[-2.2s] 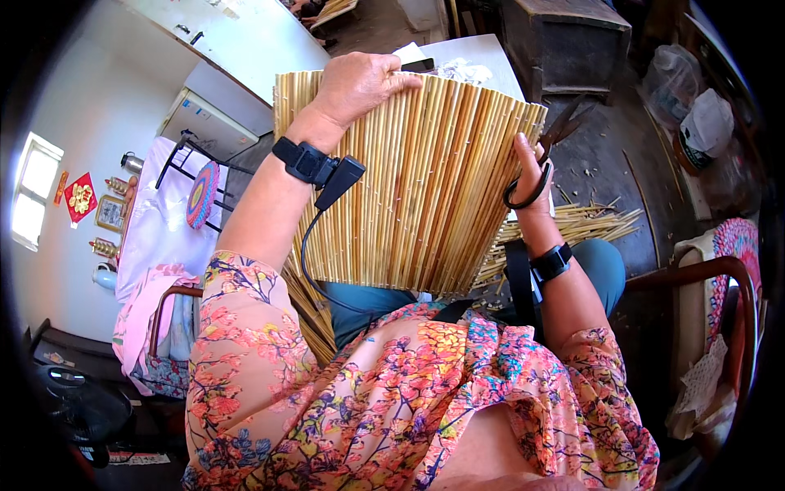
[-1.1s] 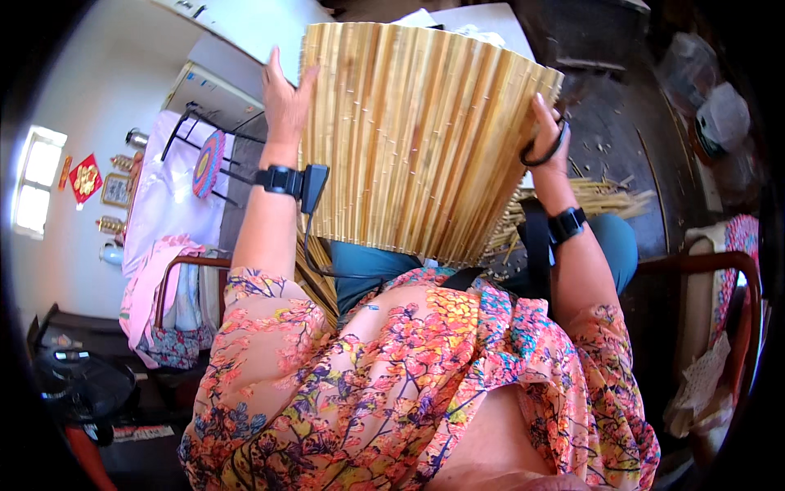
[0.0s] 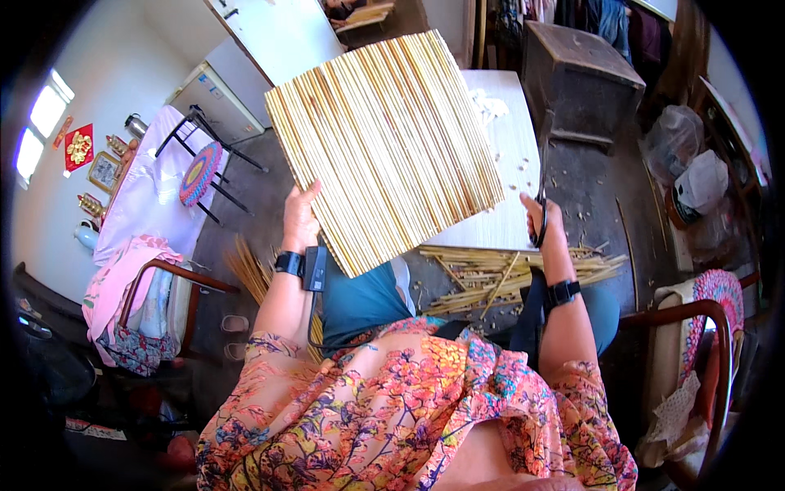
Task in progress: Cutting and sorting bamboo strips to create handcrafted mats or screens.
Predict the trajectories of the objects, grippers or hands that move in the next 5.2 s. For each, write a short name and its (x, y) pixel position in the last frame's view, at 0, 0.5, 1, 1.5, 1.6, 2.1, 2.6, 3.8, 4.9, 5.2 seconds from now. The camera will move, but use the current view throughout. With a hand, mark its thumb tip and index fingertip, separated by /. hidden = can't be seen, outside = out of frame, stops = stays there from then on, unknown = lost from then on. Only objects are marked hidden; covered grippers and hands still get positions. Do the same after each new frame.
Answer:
square bamboo mat: (383, 147) (378, 131) (421, 151) (395, 116) (373, 101) (411, 180) (403, 233) (393, 236) (400, 242) (396, 242)
black-handled scissors: (542, 190) (531, 206) (552, 206) (566, 209) (564, 205) (525, 202) (508, 202) (501, 207) (508, 214) (512, 217)
left hand: (317, 180)/(318, 169) (309, 168)/(310, 161) (343, 185)/(347, 177) (330, 168)/(324, 155) (319, 162)/(308, 145) (314, 204)/(330, 193) (363, 300)/(368, 280) (386, 293)/(392, 255) (395, 291)/(399, 252) (394, 284)/(397, 250)
right hand: (521, 194)/(529, 212) (510, 201)/(516, 219) (536, 190)/(532, 191) (545, 187)/(544, 197) (542, 186)/(544, 197) (522, 181)/(504, 190) (484, 209)/(479, 204) (479, 221)/(484, 215) (487, 226)/(492, 224) (490, 226)/(498, 225)

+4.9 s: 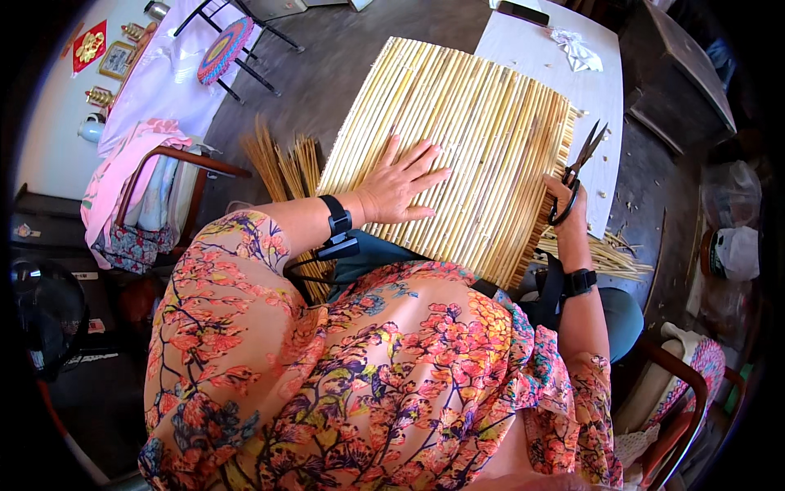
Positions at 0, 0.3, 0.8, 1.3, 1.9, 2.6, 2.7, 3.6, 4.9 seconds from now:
square bamboo mat: (451, 157) (446, 155) (444, 154) (448, 159) (437, 157) (428, 154) (427, 153) (425, 153) (447, 144)
black-handled scissors: (573, 172) (574, 176) (585, 184) (625, 201) (626, 192) (620, 199) (621, 199) (611, 183) (559, 198)
left hand: (432, 212)/(448, 169) (434, 205)/(448, 167) (429, 215)/(446, 175) (411, 214)/(437, 176) (484, 173)/(497, 132) unknown
right hand: (548, 174)/(553, 173) (551, 175)/(557, 176) (561, 181)/(568, 185) (609, 183)/(603, 192) (609, 173)/(602, 180) (608, 185)/(596, 183) (608, 185)/(597, 184) (594, 164)/(588, 168) (541, 198)/(558, 207)

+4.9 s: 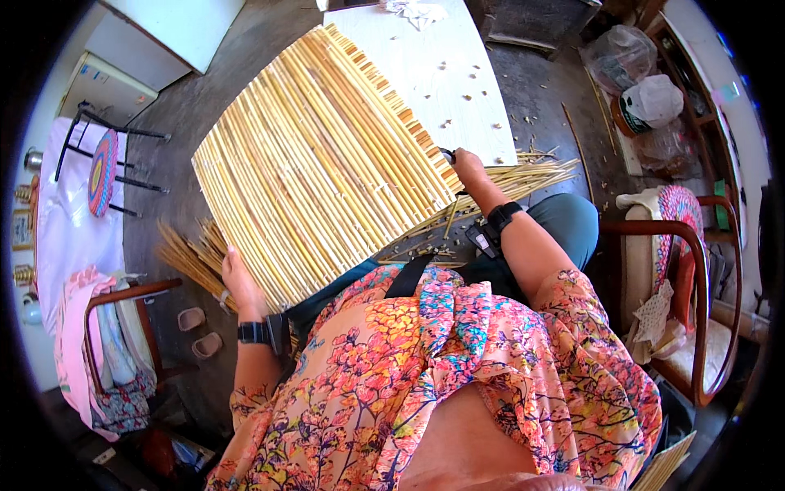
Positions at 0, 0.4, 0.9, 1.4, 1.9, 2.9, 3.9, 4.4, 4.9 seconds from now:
square bamboo mat: (321, 169) (319, 175) (324, 177) (314, 181) (323, 182) (337, 176) (318, 150) (307, 156) (299, 180)
black-handled scissors: (448, 155) (437, 135) (449, 114) (513, 109) (515, 152) (449, 124) stops
left hand: (229, 247)/(243, 244) (232, 267)/(247, 259) (230, 279)/(246, 269) (218, 283)/(231, 271) (216, 264)/(233, 258) (231, 235)/(242, 237) (198, 239)/(208, 232) (196, 225)/(201, 220) (250, 221)/(225, 196)
right hand: (432, 165)/(454, 161) (441, 152)/(457, 145) (447, 134)/(461, 121) (502, 116)/(523, 119) (505, 155)/(524, 163) (433, 157)/(440, 160) (427, 153)/(440, 133) (393, 159)/(398, 136) (371, 167)/(376, 148)

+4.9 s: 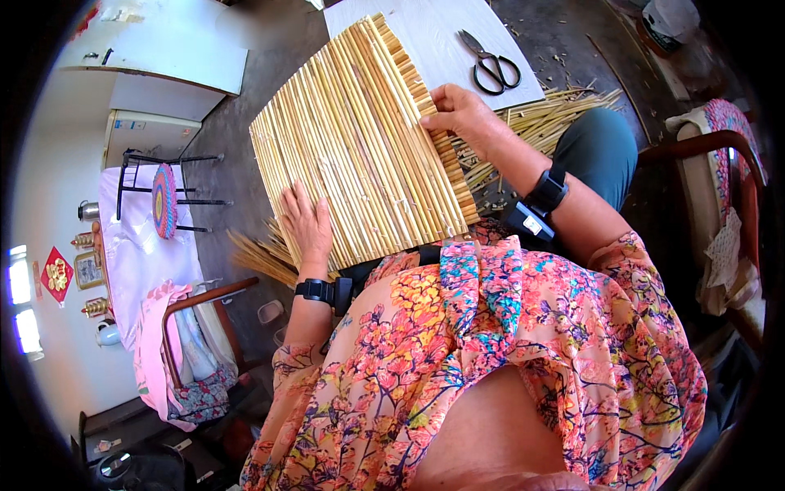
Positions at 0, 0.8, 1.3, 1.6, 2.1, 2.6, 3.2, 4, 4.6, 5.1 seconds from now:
square bamboo mat: (358, 150) (350, 170) (349, 168) (342, 166) (341, 168) (341, 169) (348, 173) (360, 177) (390, 102) (415, 101)
left hand: (322, 199)/(295, 182) (316, 220)/(286, 202) stops
right hand: (420, 119)/(423, 103) (405, 102)/(410, 94) (411, 108)/(415, 95) (404, 107)/(412, 100) (390, 116)/(396, 112) (399, 116)/(401, 110) (408, 121)/(413, 112) (423, 113)/(425, 107) (451, 73)/(454, 59) (457, 110)/(461, 93)

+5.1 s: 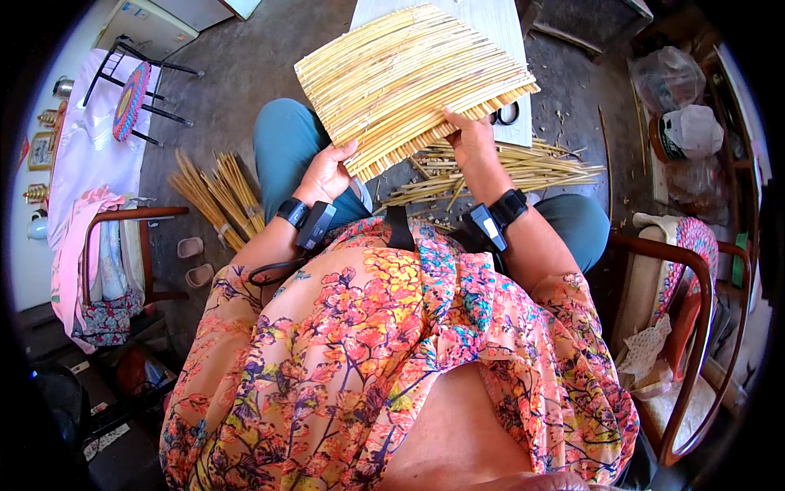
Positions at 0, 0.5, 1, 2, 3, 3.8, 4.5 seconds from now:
black-handled scissors: (504, 113) (504, 113) (504, 113) (504, 113) (506, 92) (528, 120) (602, 115)
left hand: (353, 139)/(364, 129) (348, 127)/(355, 119) (339, 125)/(339, 121) (339, 127)/(339, 120) (335, 130)/(335, 120) (343, 126)/(344, 115) (362, 106)/(347, 80)
right hand: (446, 109)/(455, 95) (438, 138)/(427, 148) (436, 152)/(434, 120) (437, 160)/(419, 127) (507, 117)/(517, 117) (520, 146)/(535, 142) (595, 128)/(596, 132)

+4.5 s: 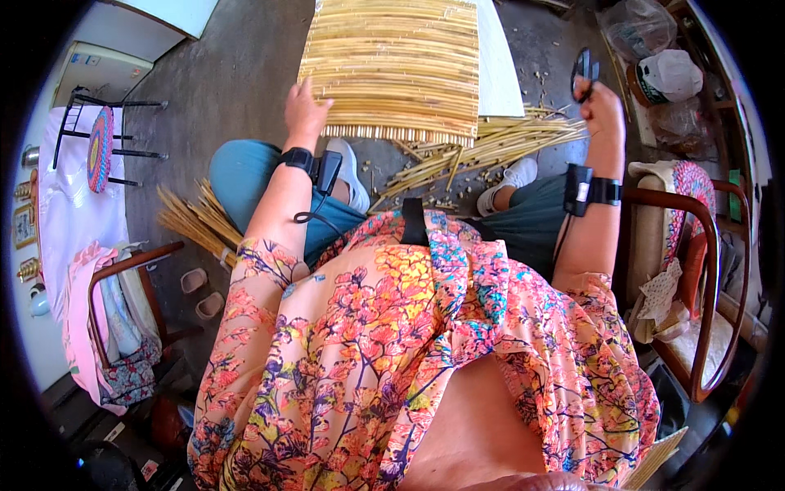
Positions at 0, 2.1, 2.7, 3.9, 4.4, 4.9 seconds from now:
square bamboo mat: (392, 64) (360, 21) (374, 22) (373, 48) (374, 50) (372, 40)
black-handled scissors: (585, 71) (548, 33) (543, 42) (578, 55) (566, 50) (553, 33)
left hand: (333, 102)/(312, 78) (360, 85)/(309, 55) (390, 81)/(373, 45) (407, 73)/(386, 43) (406, 66)/(390, 37) (425, 101)/(415, 62)
right hand: (579, 83)/(580, 88) (532, 43)/(529, 52) (525, 51)/(521, 60) (568, 54)/(561, 58) (554, 48)/(550, 48) (541, 35)/(534, 46)

